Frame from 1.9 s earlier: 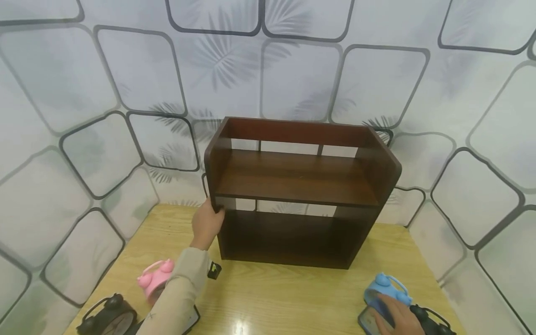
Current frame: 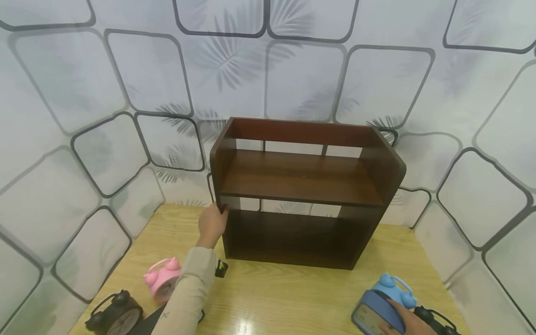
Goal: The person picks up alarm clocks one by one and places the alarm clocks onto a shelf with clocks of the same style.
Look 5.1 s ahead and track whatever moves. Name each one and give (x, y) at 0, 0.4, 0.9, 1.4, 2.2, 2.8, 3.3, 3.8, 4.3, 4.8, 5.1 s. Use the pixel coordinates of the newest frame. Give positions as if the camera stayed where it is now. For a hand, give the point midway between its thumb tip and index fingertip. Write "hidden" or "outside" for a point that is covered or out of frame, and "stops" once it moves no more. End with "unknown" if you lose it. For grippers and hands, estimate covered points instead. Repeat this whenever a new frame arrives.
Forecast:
blue rectangular alarm clock: (377, 315) (377, 316) (378, 318) (380, 317) (374, 313) (371, 305) (369, 305) (363, 309) stops
right hand: (383, 313) (382, 313) (382, 315) (387, 315) (375, 305) (368, 295) (366, 294) (359, 299) (355, 299) (354, 299) (364, 300)

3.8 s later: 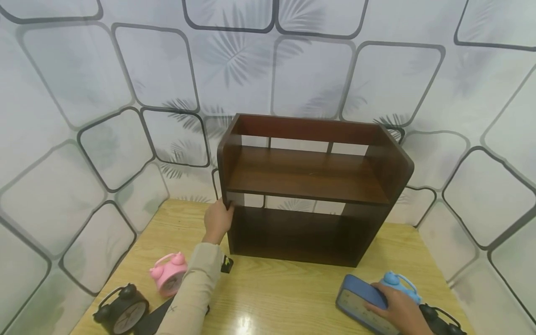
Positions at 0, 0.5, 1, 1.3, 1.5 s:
right hand: (364, 296) (359, 297) (359, 297) (369, 297) (378, 304)

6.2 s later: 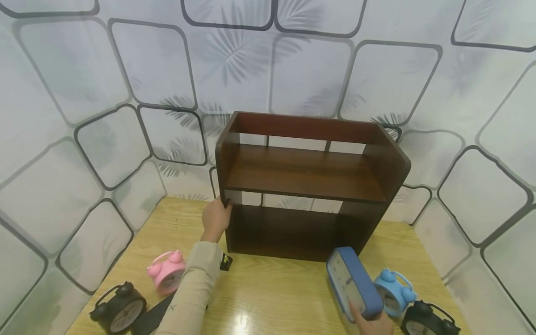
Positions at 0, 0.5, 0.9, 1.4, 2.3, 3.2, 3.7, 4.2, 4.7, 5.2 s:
blue rectangular alarm clock: (354, 285) (353, 263) (354, 245) (342, 211) (299, 172) (295, 169) (295, 168) (287, 163) (273, 157) (265, 156)
right hand: (359, 304) (361, 273) (365, 251) (354, 212) (309, 171) (306, 166) (309, 164) (301, 160) (287, 153) (279, 150)

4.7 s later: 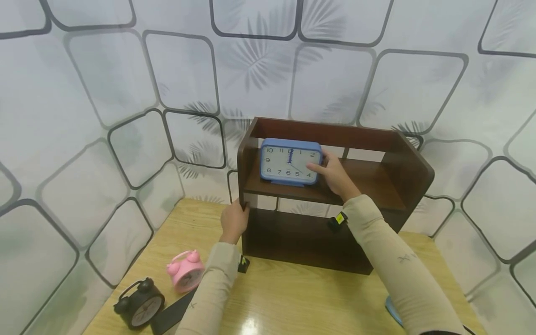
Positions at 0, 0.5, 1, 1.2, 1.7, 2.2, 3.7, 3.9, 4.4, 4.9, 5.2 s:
blue rectangular alarm clock: (291, 162) (283, 160) (279, 157) stops
right hand: (306, 158) (298, 155) (294, 154) (294, 154) (295, 153) (304, 153) (333, 238) (343, 245) (389, 241) (388, 226) (386, 229)

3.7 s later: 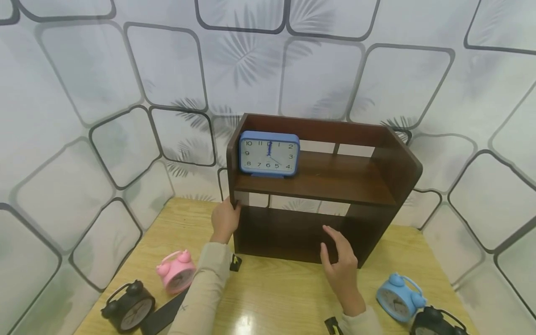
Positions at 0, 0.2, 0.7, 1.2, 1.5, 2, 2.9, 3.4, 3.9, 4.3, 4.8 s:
black rectangular alarm clock: (177, 309) (177, 309) (177, 309) (177, 309) (177, 309) (177, 309) (177, 309) (177, 309) (182, 312) (187, 307) (194, 301)
left hand: (238, 204) (238, 203) (238, 203) (239, 202) (238, 204) (234, 220) (222, 273) (213, 284) (208, 288) (214, 282) (219, 273)
right hand: (324, 234) (334, 241) (379, 236) (378, 221) (376, 224) (376, 227) stops

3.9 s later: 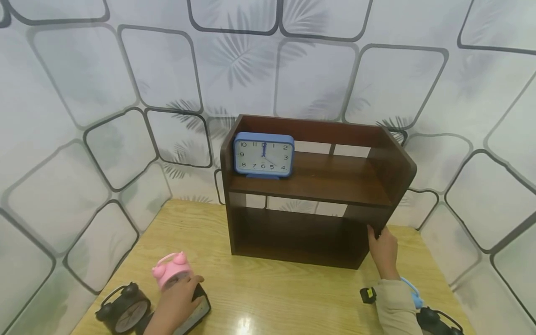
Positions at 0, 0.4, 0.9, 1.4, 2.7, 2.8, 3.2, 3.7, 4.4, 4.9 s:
black rectangular alarm clock: (178, 314) (182, 309) (189, 302) (193, 302) (207, 289) stops
left hand: (203, 289) (209, 283) (214, 274) (202, 286) (211, 269) (209, 270) (204, 277) (201, 278) (194, 285) (192, 286)

